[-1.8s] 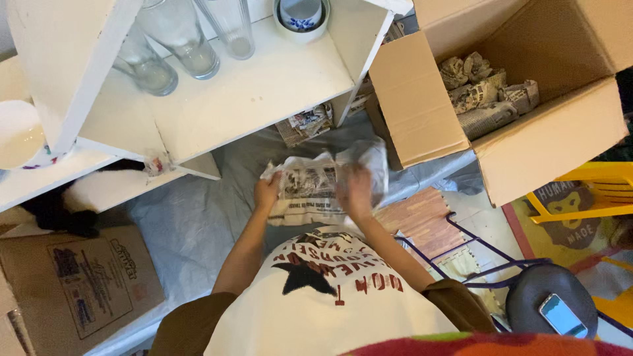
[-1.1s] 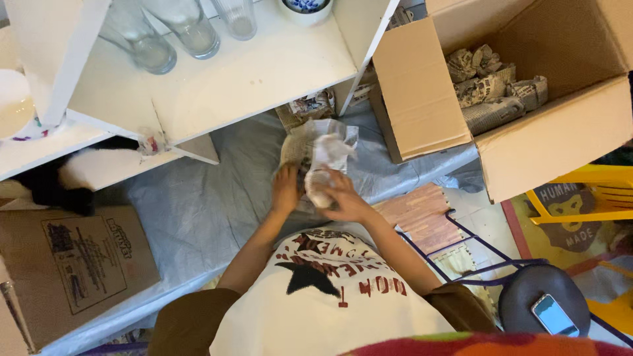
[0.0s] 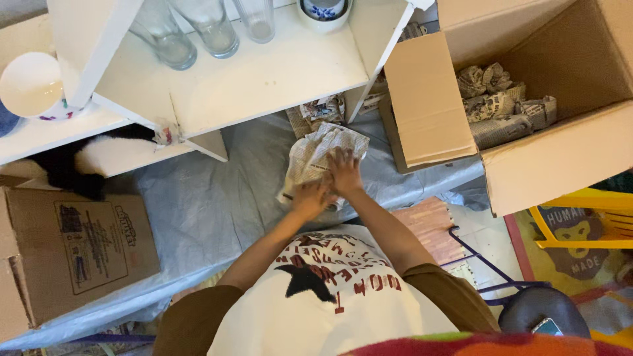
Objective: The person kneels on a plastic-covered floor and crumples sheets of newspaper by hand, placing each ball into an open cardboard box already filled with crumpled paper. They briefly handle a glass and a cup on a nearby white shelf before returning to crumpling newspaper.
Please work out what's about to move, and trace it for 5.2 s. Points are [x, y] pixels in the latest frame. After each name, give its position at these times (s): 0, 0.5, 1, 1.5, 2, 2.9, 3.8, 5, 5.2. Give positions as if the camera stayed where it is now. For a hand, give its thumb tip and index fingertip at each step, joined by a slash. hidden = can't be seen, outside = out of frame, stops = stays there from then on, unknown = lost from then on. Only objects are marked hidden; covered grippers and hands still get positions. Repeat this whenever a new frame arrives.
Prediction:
black-and-white newspaper sheet: [322, 164] [317, 166] [317, 168] [319, 171] [320, 165] [317, 167] [311, 157] [311, 135] [310, 140]
left hand: [337, 201]/[332, 182] [328, 201]/[315, 182] [315, 196]/[308, 190] [315, 176]/[307, 181] [306, 176]/[297, 181] [297, 153]/[312, 161] [309, 165]/[295, 157] [317, 126]/[311, 112] [303, 121]/[296, 111]
right hand: [321, 173]/[325, 147] [353, 189]/[343, 175] [351, 174]/[351, 164] [309, 197]/[307, 166] [308, 203]/[303, 172] [326, 168]/[324, 170] [305, 190]/[304, 159] [303, 112]/[304, 100] [296, 114]/[300, 99]

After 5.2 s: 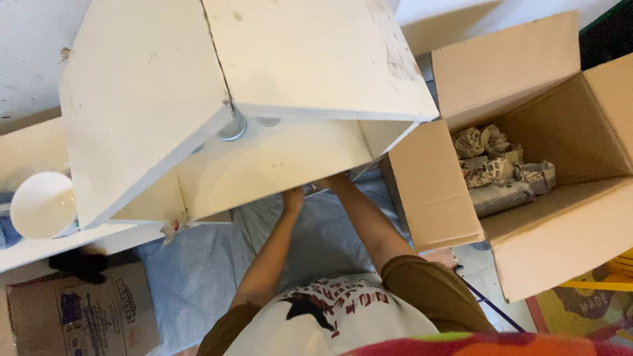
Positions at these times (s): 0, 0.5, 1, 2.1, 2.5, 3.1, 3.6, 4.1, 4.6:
black-and-white newspaper sheet: [313, 188] [319, 189] [328, 176] [330, 175] [324, 182] [314, 180] [311, 185] stops
left hand: [305, 170]/[298, 159] [313, 161]/[308, 151] [316, 170]/[298, 157] [321, 191]/[331, 169] [318, 191]/[319, 173] [310, 164]/[306, 153] [301, 154]/[292, 144] [305, 175]/[295, 165] [294, 151]/[298, 147]
right hand: [298, 165]/[302, 149] [305, 160]/[306, 144] [323, 209]/[325, 184] [346, 211]/[366, 186] [333, 209]/[324, 178] [320, 181]/[321, 158] [294, 155]/[298, 132] [297, 152]/[300, 133] [311, 185]/[308, 168]

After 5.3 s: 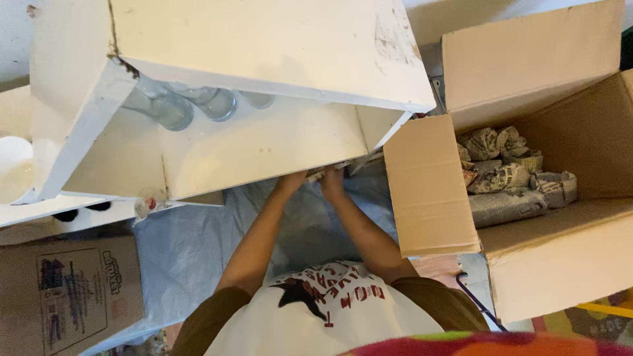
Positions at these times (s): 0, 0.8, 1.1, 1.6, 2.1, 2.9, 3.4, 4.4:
black-and-white newspaper sheet: [316, 175] [304, 183] [307, 183] [312, 184] [314, 183] [318, 154] [310, 175] [310, 175]
newspaper sheet with red print: [467, 168] [467, 168] [467, 168] [467, 168] [467, 168] [467, 168] [467, 168] [456, 157]
left hand: [312, 153]/[309, 146] [303, 143]/[296, 134] [305, 143]/[299, 133] [307, 144]/[300, 135] [312, 164]/[304, 155] [311, 165]/[289, 144] [393, 209]/[406, 195] [385, 219]/[394, 198]
right hand: [326, 154]/[330, 146] [295, 177]/[305, 158] [297, 172]/[303, 153] [299, 151]/[303, 132] [300, 149]/[301, 127] [353, 271]/[338, 238] [502, 137]/[506, 114] [454, 153]/[452, 140]

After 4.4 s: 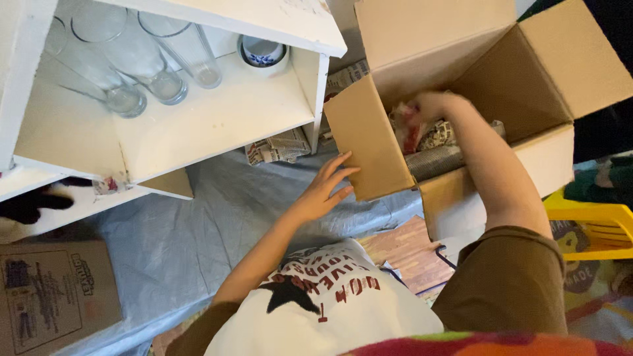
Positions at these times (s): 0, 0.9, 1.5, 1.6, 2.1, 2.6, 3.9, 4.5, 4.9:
newspaper sheet with red print: [408, 127] [301, 163] [300, 177] [304, 180] [318, 184] [320, 183] [261, 175] [269, 181] [273, 178]
pink cup: hidden hidden hidden hidden hidden hidden [285, 187] [295, 200] [318, 197]
left hand: [351, 191]/[356, 171] [309, 174]/[315, 165] [281, 188]/[285, 179] [295, 199]/[279, 173] [288, 191]/[286, 182] [297, 184]/[296, 178] [279, 190]/[276, 181] [285, 214]/[277, 205] [260, 200]/[259, 194]
right hand: [410, 129]/[408, 118] [316, 205]/[347, 180] [319, 188]/[328, 176] [318, 188]/[335, 174] [330, 181]/[317, 175] [327, 182]/[317, 179] [317, 207]/[331, 185] [291, 216]/[290, 190] [311, 201]/[313, 186]

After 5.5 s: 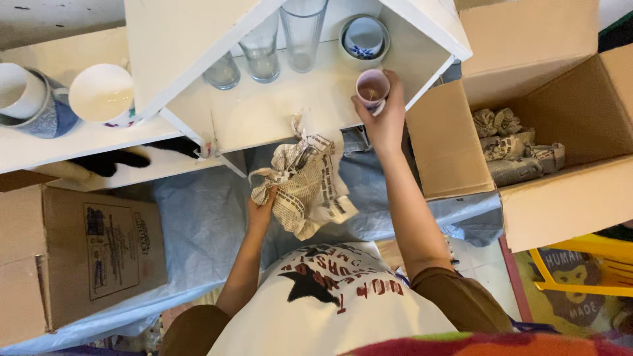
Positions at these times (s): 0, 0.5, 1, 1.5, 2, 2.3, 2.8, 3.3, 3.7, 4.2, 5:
newspaper sheet with red print: [307, 183] [319, 182] [321, 207] [317, 201] [331, 198] [333, 199] [323, 197] [321, 196] [324, 201] [331, 185] [321, 189]
pink cup: [373, 91] [380, 70] [377, 77] stops
left hand: [275, 189]/[275, 186] [286, 186]/[287, 183] [299, 198]/[303, 189] [317, 176]/[313, 167] [303, 181]/[290, 158] [310, 193]/[308, 177] [316, 214]/[316, 179] [315, 210]/[305, 177] [294, 220]/[310, 209] [309, 206]/[304, 173] [303, 200]/[295, 205]
right hand: [354, 98]/[386, 71] [367, 83]/[379, 58] [338, 177]/[347, 142] [353, 192]/[349, 170] [369, 184]/[384, 160] [372, 198]/[393, 171] [365, 190]/[374, 183] [326, 206]/[325, 186] [356, 221]/[337, 206] [348, 196]/[357, 198] [336, 196]/[331, 182]

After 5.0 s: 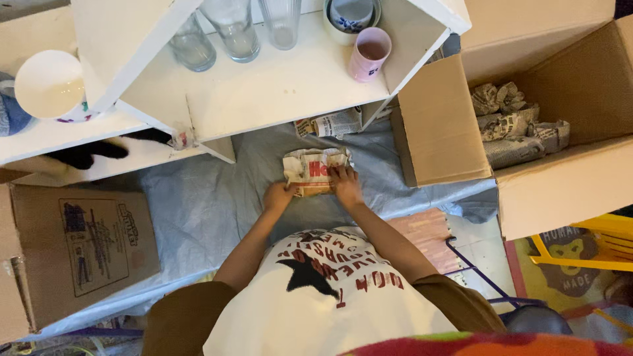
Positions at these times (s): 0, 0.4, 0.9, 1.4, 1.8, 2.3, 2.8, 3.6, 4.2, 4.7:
newspaper sheet with red print: [316, 171] [318, 179] [324, 177] [324, 183] [322, 186] [333, 185] [335, 185] [342, 185] [320, 144] [331, 145]
left hand: [298, 182]/[291, 188] [301, 193]/[302, 197] [308, 197]/[314, 198] [326, 154]/[335, 154] [312, 167]/[321, 167] [325, 181]/[324, 161] [339, 197]/[342, 180] [337, 133]/[329, 112] [315, 129]/[309, 116] [331, 133]/[326, 129]
right hand: [332, 178]/[326, 163] [325, 192]/[320, 170] [328, 199]/[318, 173] [325, 197]/[325, 193] [329, 188]/[330, 198] [348, 184]/[355, 181] [347, 178]/[358, 176] [357, 189]/[356, 184] [324, 119]/[320, 100] [316, 109]/[318, 87]

